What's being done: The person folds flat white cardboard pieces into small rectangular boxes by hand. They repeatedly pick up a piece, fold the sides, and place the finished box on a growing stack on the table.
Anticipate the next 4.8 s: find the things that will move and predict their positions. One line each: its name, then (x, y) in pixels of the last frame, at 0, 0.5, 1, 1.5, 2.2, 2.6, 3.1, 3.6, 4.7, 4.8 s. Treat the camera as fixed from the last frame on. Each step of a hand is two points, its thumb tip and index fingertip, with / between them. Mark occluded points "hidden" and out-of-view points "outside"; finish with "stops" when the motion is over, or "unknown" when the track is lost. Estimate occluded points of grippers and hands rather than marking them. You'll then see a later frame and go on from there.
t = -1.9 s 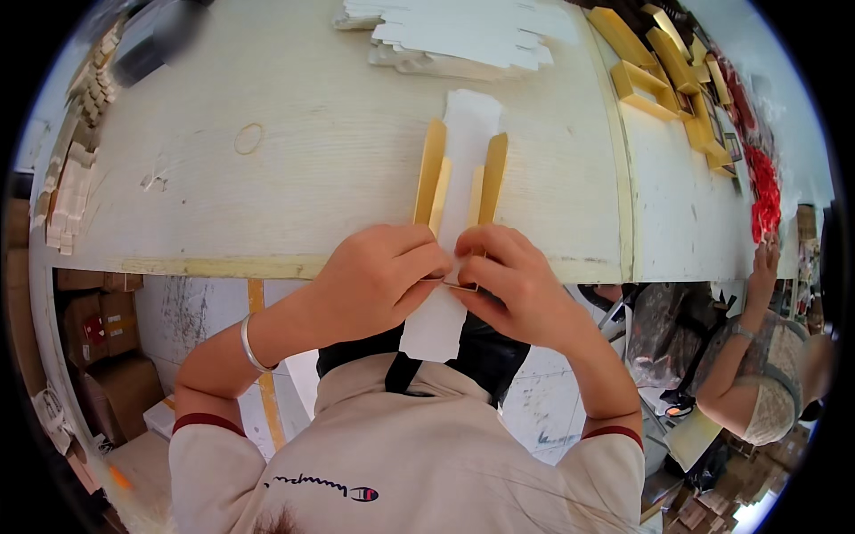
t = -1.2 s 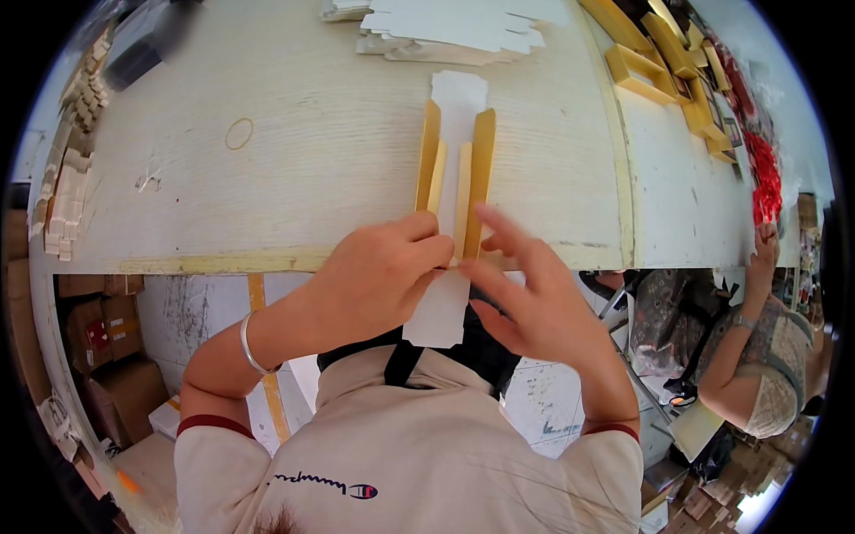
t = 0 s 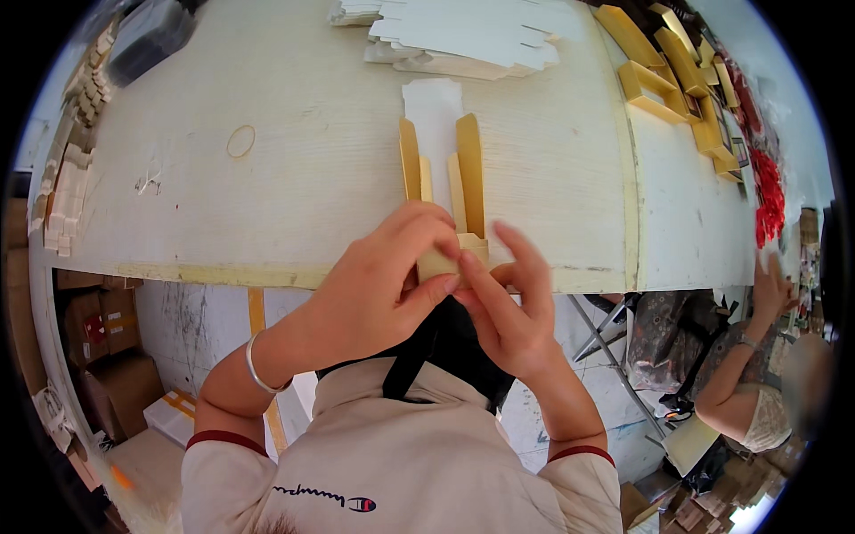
gold and white cardboard box: (442, 207) (443, 210) (459, 215) (445, 239) (420, 220) (426, 214) (421, 212) (425, 210) (420, 194) (421, 193)
left hand: (450, 278)/(452, 250) (429, 296)/(436, 281) (412, 284)/(415, 273) (375, 242)/(396, 222) (392, 310)/(407, 286) (384, 284)/(391, 270) (416, 287)/(422, 277) (421, 290)/(424, 281) (412, 273)/(410, 256) (410, 270)/(412, 255)
right hand: (459, 282)/(464, 251) (457, 295)/(463, 283) (461, 294)/(464, 284) (459, 291)/(446, 269) (497, 291)/(483, 245) (469, 293)/(464, 265) (449, 277)/(459, 275) (473, 310)/(449, 279) (454, 265)/(446, 246) (455, 264)/(444, 245)

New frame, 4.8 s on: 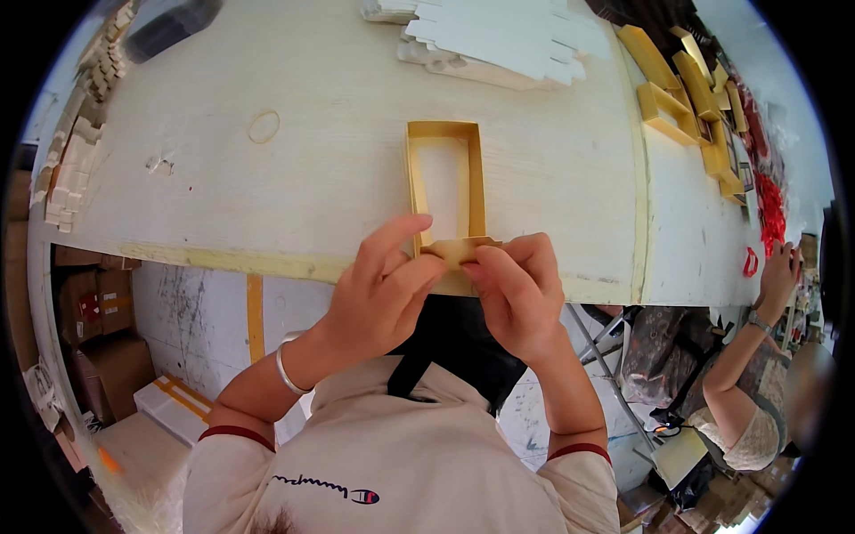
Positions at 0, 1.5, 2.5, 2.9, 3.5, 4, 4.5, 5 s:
gold and white cardboard box: (445, 195) (706, 90) hidden hidden hidden hidden hidden hidden
gold and white cardboard box: hidden (520, 6) (493, 204) (479, 221) (485, 227) (452, 244) (453, 229) (453, 236)
left hand: (427, 270)/(433, 255) (351, 261)/(355, 232) (440, 306)/(446, 290) (448, 300)/(450, 268) (447, 249)/(454, 226) (434, 199)/(469, 169) (462, 196)/(502, 178) (433, 242)/(445, 219)
right hand: (471, 267)/(465, 248) (679, 182)/(710, 135) (520, 303)/(519, 291) (499, 299)/(505, 277) (491, 288)/(496, 286) (487, 336)/(490, 304) (463, 294)/(467, 263) (477, 266)/(473, 257)

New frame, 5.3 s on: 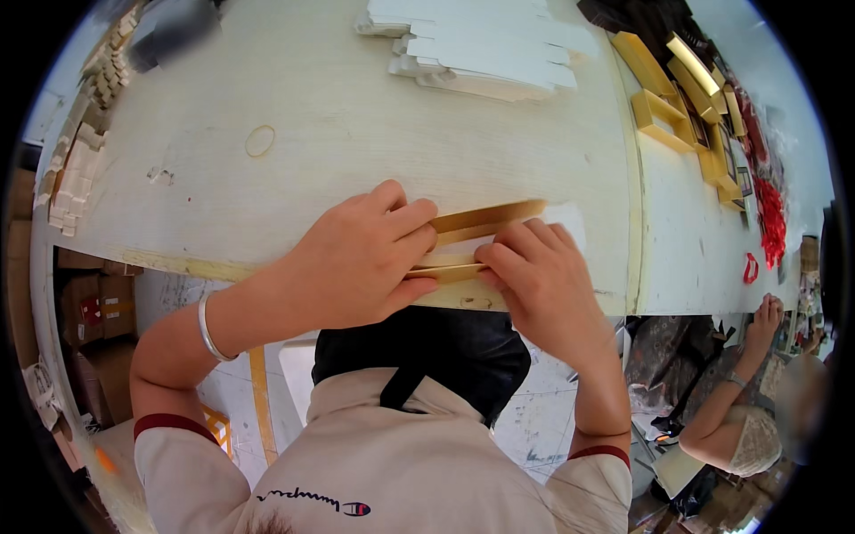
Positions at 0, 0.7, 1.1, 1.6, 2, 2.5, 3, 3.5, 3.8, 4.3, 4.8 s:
gold and white cardboard box: (452, 251) (458, 254) (457, 250) (469, 255) (474, 240) (469, 236) (472, 233) (469, 220) (468, 220) (477, 225) (479, 233)
left hand: (417, 288)/(419, 258) (426, 297)/(435, 256) (364, 288)/(420, 257) (403, 330)/(433, 297) (432, 307)/(452, 299) (443, 306)/(451, 303) (456, 329)/(461, 303) (455, 306)/(459, 288) (450, 307)/(460, 292) (422, 306)/(440, 291) (412, 304)/(425, 297)
right hand: (497, 276)/(490, 267) (478, 286)/(473, 280) (483, 281)/(466, 268) (466, 342)/(478, 332) (471, 319)/(479, 310) (489, 325)/(472, 290) (477, 321)/(476, 303) (474, 298)/(482, 273) (481, 305)/(483, 286) (480, 314)/(475, 300) (488, 316)/(485, 309)

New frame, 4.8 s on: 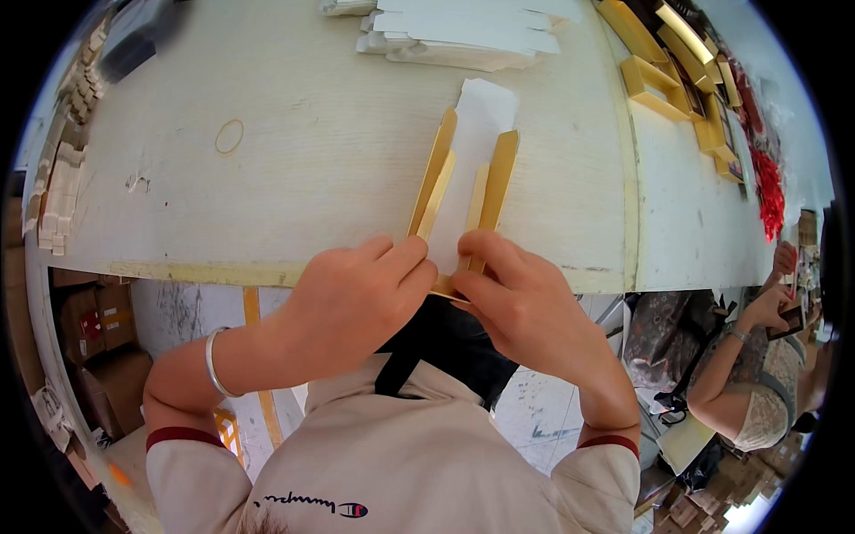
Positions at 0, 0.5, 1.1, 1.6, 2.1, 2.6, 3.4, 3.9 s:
gold and white cardboard box: (458, 214) (453, 221) (437, 215) (437, 219) (438, 216) (441, 208) (458, 222) (465, 221)
left hand: (394, 293)/(406, 285) (358, 234)/(394, 242) (366, 178)/(381, 142) (418, 322)/(418, 288) (409, 316)/(412, 291) (416, 311)/(417, 284) (408, 338)/(416, 295) (412, 318)/(424, 290)
right hand: (475, 300)/(471, 294) (497, 282)/(483, 224) (523, 256)/(505, 213) (449, 142)/(449, 149) (446, 160)/(437, 140) (467, 203)/(433, 105) (497, 263)/(459, 212) (496, 307)/(486, 288)

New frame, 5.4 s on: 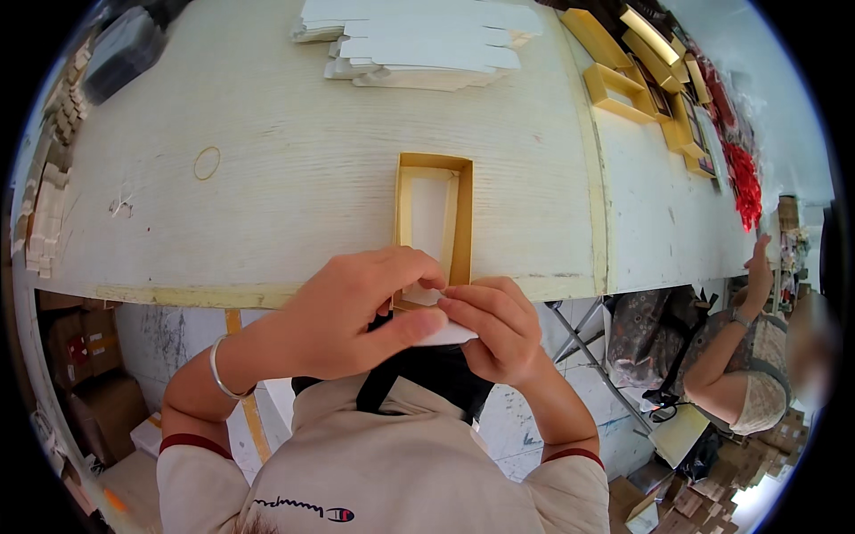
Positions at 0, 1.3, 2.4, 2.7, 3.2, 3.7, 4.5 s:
gold and white cardboard box: (432, 230) (430, 228) (434, 252) (692, 44) hidden hidden hidden
gold and white cardboard box: (419, 27) (419, 27) (419, 27) (424, 20) (426, 8) (413, 115) (421, 27)
left hand: (430, 332)/(432, 291) (406, 312)/(399, 310) (425, 186)/(443, 168) (418, 63)/(429, 13) (390, 42)/(416, 24) (396, 211)/(410, 191) (402, 89)/(404, 62)
right hand: (453, 320)/(444, 301) (461, 309)/(462, 304) (477, 328)/(475, 315) (675, 112)/(695, 62) (541, 125)/(555, 65) (526, 202)/(522, 170) (477, 75)/(474, 64)

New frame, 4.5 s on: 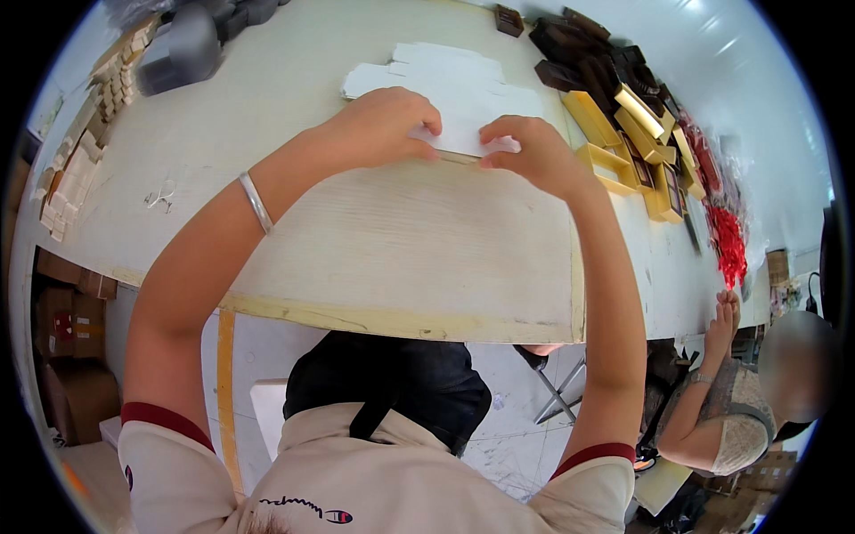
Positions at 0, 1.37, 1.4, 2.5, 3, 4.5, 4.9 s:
gold and white cardboard box: (445, 100) (411, 281) (412, 282) (416, 294) (411, 296) (412, 274) (402, 273)
left hand: (425, 155)/(429, 133) (392, 338)/(396, 324) (392, 334)/(396, 321) (424, 274)/(440, 268) (425, 305)/(428, 280) (370, 319)/(382, 301) (381, 328)/(386, 321)
right hand: (487, 150)/(485, 140) (445, 340)/(445, 324) (446, 337)/(446, 323) (441, 357)/(435, 334) (430, 346)/(425, 323) (401, 346)/(413, 335) (410, 329)/(417, 316)

